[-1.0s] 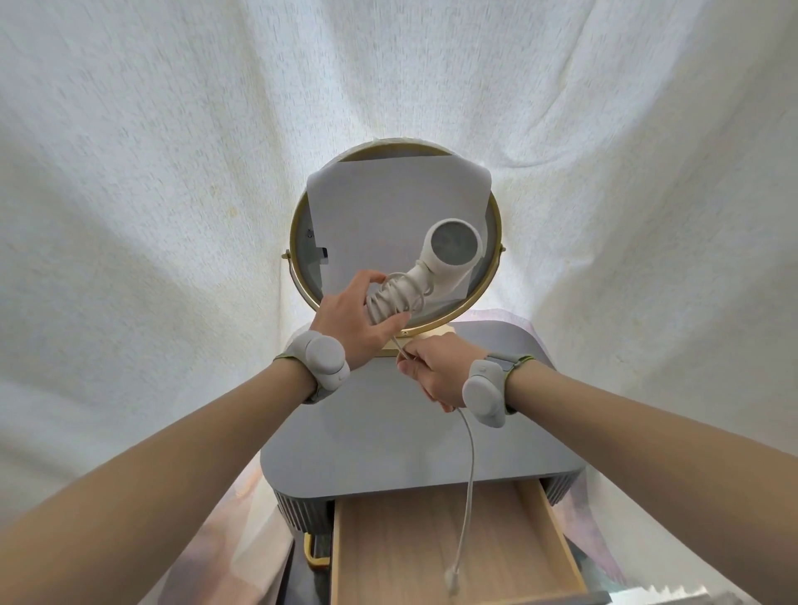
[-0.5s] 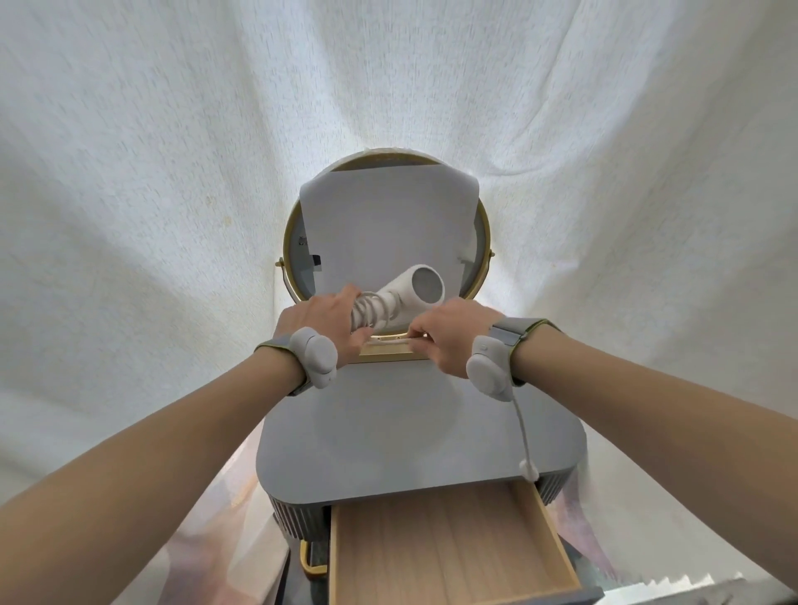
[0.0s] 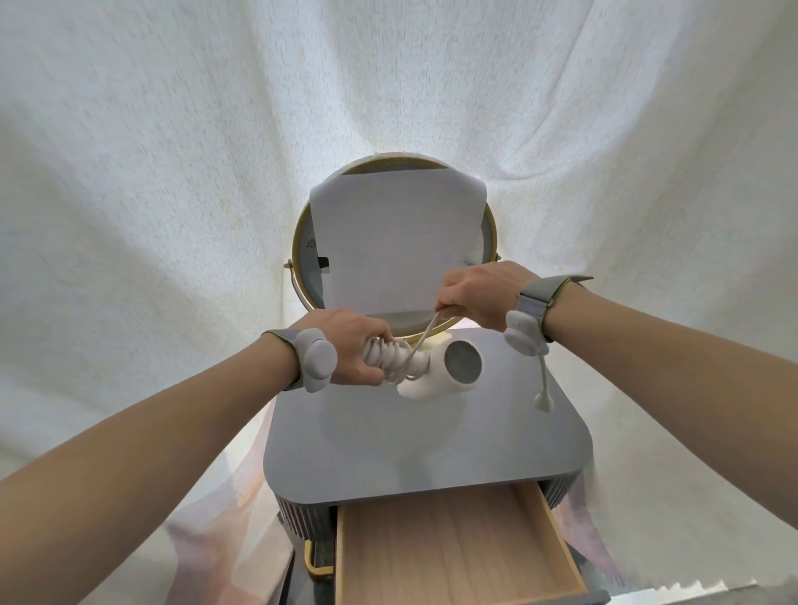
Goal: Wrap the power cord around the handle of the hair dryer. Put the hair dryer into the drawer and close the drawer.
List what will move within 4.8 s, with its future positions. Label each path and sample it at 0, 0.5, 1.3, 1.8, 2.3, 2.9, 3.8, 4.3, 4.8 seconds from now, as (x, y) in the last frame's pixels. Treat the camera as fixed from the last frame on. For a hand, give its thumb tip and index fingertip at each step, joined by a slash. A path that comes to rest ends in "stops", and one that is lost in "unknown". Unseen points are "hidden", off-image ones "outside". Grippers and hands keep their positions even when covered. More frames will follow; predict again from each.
white hair dryer: (424, 363) (443, 367) (396, 229) (405, 301) (431, 385) (452, 322) (408, 271) (425, 319) (433, 361)
white power cord with plug: (411, 351) (401, 357) (387, 298) (391, 316) (403, 351) (387, 335) (391, 302) (409, 332) (409, 366)
left hand: (384, 369)/(389, 341) (386, 379)/(394, 373) (386, 275)/(364, 256) (382, 316)/(373, 285) (384, 381)/(406, 352) (371, 342)/(395, 349) (393, 305)/(362, 292) (430, 341)/(412, 318) (416, 374)/(406, 350)
right hand: (441, 312)/(439, 308) (473, 306)/(478, 318) (418, 340)/(414, 342) (431, 328)/(434, 333) (433, 292)/(439, 286) (487, 284)/(498, 292) (425, 334)/(430, 331) (393, 301)/(422, 304) (430, 305)/(454, 314)

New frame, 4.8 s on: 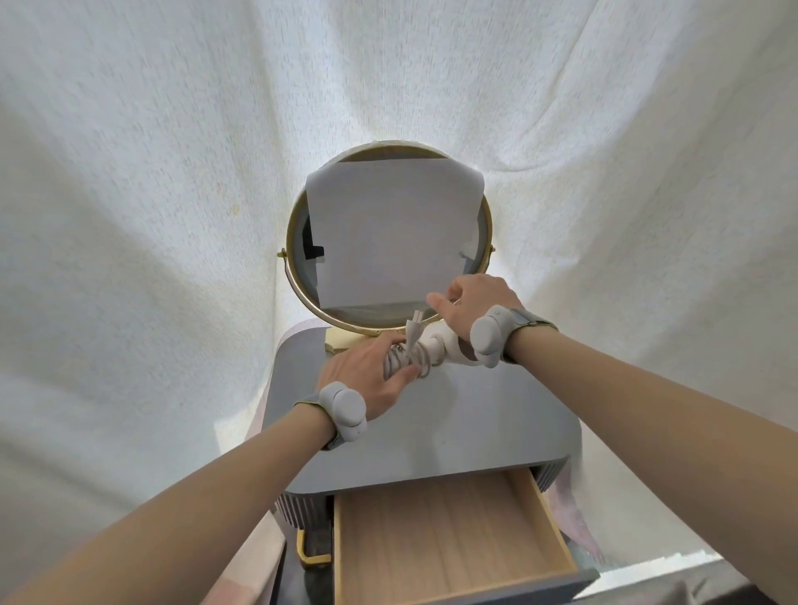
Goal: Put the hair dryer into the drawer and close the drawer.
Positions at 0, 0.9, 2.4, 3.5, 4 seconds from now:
white hair dryer: (433, 348) (481, 495) (460, 529) (459, 481) hidden
white power cord with plug: (409, 353) (440, 491) (431, 543) hidden hidden
wooden drawer with gray front: (446, 541) (446, 541) (446, 541) (438, 500) (431, 489)
left hand: (417, 361)/(405, 337) (461, 496)/(442, 478) (440, 538)/(426, 516) (420, 481)/(422, 472) (403, 471)/(406, 470)
right hand: (432, 292)/(454, 301) (485, 469)/(505, 487) (480, 517)/(495, 511) (456, 529)/(461, 531) (450, 508)/(451, 496)

